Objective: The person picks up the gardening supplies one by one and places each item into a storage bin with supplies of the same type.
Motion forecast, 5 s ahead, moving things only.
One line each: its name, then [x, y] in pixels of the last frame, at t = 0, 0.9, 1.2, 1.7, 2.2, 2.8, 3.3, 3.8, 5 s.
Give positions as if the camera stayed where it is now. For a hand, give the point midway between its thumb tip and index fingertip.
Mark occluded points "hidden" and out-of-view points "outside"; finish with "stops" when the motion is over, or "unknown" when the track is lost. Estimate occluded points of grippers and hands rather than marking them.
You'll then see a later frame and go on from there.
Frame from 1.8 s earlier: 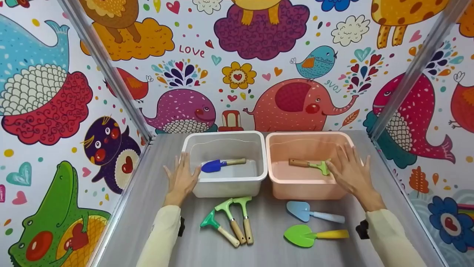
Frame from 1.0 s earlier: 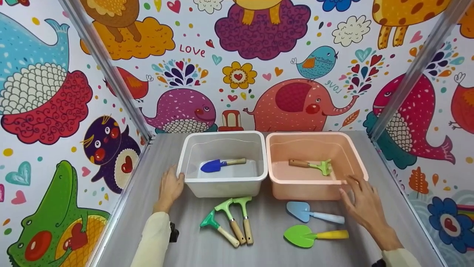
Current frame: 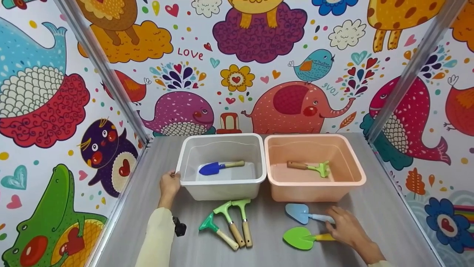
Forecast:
green trowel with yellow handle: [313, 238] [313, 238] [313, 238] [313, 238] [312, 236] [305, 222] [299, 206] [288, 190] [270, 169]
right hand: [325, 223] [327, 244] [328, 243] [326, 242] [323, 241] [319, 232] [314, 215] [301, 198] [279, 182]

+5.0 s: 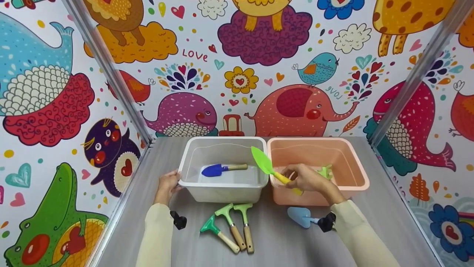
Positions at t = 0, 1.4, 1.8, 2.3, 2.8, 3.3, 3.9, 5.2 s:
green trowel with yellow handle: [273, 172] [252, 161] [243, 157] [238, 162] [235, 172] [236, 180] [237, 181] [243, 183]
right hand: [282, 185] [259, 173] [251, 169] [249, 173] [246, 173] [245, 180] [242, 182] [243, 176]

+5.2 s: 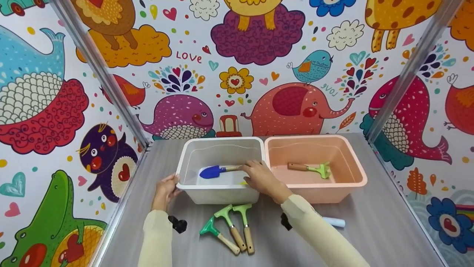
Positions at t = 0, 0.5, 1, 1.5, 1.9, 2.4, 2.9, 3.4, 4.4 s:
light blue trowel: [330, 222] [330, 222] [330, 222] [330, 222] [330, 222] [330, 222] [330, 222] [315, 218] [317, 216]
right hand: [241, 177] [253, 176] [269, 182] [282, 191] [292, 197] [301, 207] [313, 215] [318, 223] [323, 226]

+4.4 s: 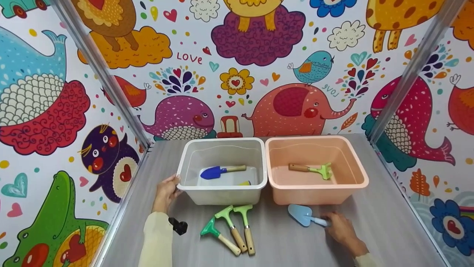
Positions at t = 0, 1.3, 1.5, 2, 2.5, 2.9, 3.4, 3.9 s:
light blue trowel: [314, 220] [310, 224] [307, 227] [302, 223] [299, 220] [295, 215] [287, 207] [280, 199]
right hand: [324, 228] [320, 235] [319, 236] [313, 235] [305, 232] [299, 227] [291, 219] [283, 209]

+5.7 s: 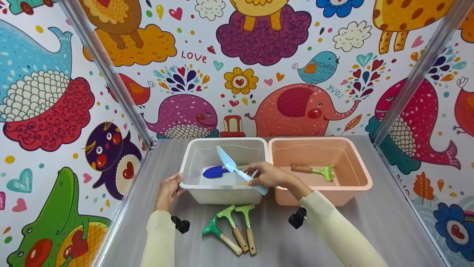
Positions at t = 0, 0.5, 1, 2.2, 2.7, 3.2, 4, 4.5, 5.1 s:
light blue trowel: [239, 173] [235, 173] [233, 176] [241, 179] [242, 183] hidden hidden hidden hidden
left hand: [182, 177] [182, 178] [182, 178] [182, 178] [181, 178] [181, 178] [180, 178] [176, 188] [188, 216]
right hand: [244, 182] [243, 181] [242, 181] [246, 180] [248, 182] [248, 179] [250, 178] [261, 177] [286, 174]

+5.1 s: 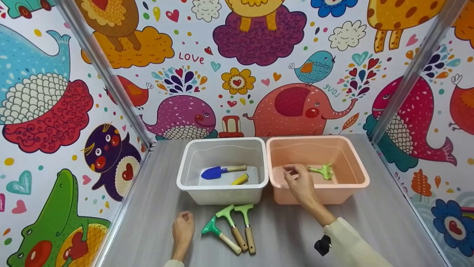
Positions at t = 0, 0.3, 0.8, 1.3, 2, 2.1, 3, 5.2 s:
dark green rake with pale wooden handle: [221, 235] [221, 235] [221, 235] [221, 235] [221, 235] [221, 235] [222, 237] [254, 227]
left hand: [187, 216] [197, 226] [205, 234] [212, 236] [217, 237] [217, 237] [221, 239] [255, 226]
right hand: [284, 173] [300, 171] [324, 168] [351, 163] [359, 165] [361, 166] [364, 175] unknown

